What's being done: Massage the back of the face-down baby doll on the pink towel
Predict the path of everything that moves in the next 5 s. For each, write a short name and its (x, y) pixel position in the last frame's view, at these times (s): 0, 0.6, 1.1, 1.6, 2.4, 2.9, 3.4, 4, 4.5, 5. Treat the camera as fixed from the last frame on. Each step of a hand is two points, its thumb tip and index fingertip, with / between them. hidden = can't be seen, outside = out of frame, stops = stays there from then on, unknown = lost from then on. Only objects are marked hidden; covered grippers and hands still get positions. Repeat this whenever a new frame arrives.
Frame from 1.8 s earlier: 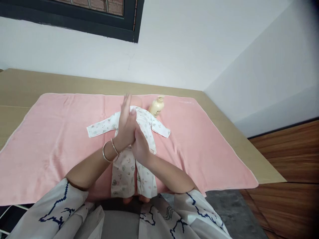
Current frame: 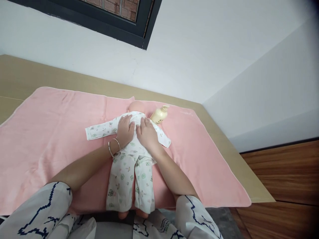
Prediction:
left hand: (133, 121)/(133, 116) (132, 123)/(134, 117) (135, 124)/(133, 118) (135, 124)/(132, 117) (136, 126)/(133, 125) (134, 123)/(134, 117) (135, 123)/(135, 117) (131, 120)/(131, 116) (132, 122)/(133, 117) (153, 109)/(154, 108)
right hand: (137, 126)/(140, 117) (138, 127)/(136, 120) (140, 126)/(139, 124) (140, 127)/(139, 122) (140, 124)/(140, 118) (137, 126)/(138, 120) (138, 124)/(139, 114) (137, 127)/(135, 118) (138, 127)/(134, 119) (162, 114)/(165, 101)

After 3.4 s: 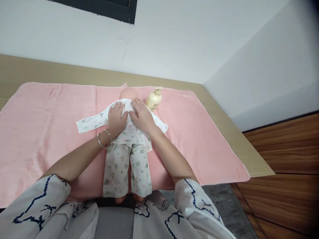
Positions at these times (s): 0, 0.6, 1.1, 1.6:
left hand: (126, 111)/(126, 106) (121, 109)/(122, 104) (123, 111)/(123, 105) (142, 94)/(145, 93)
right hand: (129, 112)/(130, 102) (128, 115)/(125, 107) (129, 115)/(125, 107) (154, 99)/(157, 83)

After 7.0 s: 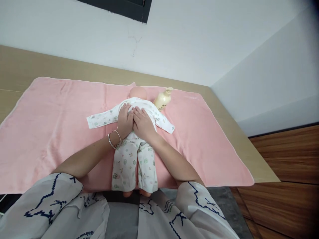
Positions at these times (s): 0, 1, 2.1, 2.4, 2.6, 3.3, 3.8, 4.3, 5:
left hand: (132, 110)/(132, 105) (135, 112)/(133, 103) (136, 113)/(136, 106) (139, 117)/(138, 109) (137, 115)/(137, 109) (137, 114)/(138, 106) (136, 114)/(134, 104) stops
right hand: (133, 121)/(129, 112) (138, 116)/(140, 107) (140, 116)/(138, 109) (142, 111)/(142, 104) (142, 112)/(142, 105) (141, 112)/(142, 102) (140, 115)/(140, 108) (139, 118)/(139, 109) (140, 115)/(142, 106)

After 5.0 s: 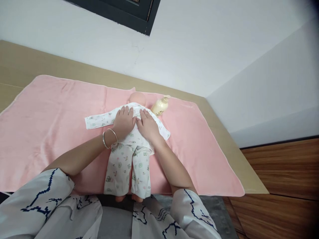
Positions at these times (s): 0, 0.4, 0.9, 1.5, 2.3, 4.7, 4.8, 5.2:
left hand: (135, 117)/(132, 108) (136, 118)/(133, 110) (135, 118)/(132, 108) (135, 118)/(134, 109) (157, 104)/(158, 99) (142, 141)/(141, 103) (163, 166)/(164, 129) (132, 117)/(140, 93)
right hand: (138, 119)/(141, 110) (140, 117)/(141, 109) (141, 117)/(139, 109) (139, 116)/(138, 108) (162, 104)/(162, 97) unknown

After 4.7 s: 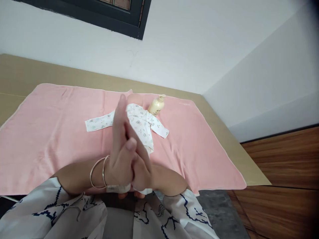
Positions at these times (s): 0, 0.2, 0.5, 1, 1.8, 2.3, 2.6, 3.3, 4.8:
baby doll in white patterned pajamas: (137, 134) (137, 134) (137, 134) (137, 134) (137, 134) (126, 142) (128, 142) (134, 144) (147, 133)
left hand: (134, 134)/(131, 101) (156, 157)/(154, 123) (127, 115)/(132, 94) (152, 136)/(157, 117) unknown

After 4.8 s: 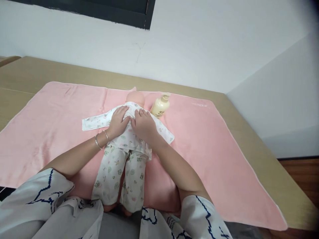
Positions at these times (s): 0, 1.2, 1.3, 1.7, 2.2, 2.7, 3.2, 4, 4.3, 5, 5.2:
left hand: (129, 117)/(131, 109) (130, 118)/(133, 113) (130, 119)/(134, 114) (130, 115)/(132, 109) (130, 117)/(130, 112) (131, 119)/(132, 114) (130, 118)/(134, 116) (128, 114)/(130, 109) (128, 115)/(130, 109) (129, 116)/(131, 115) (129, 115)/(129, 111)

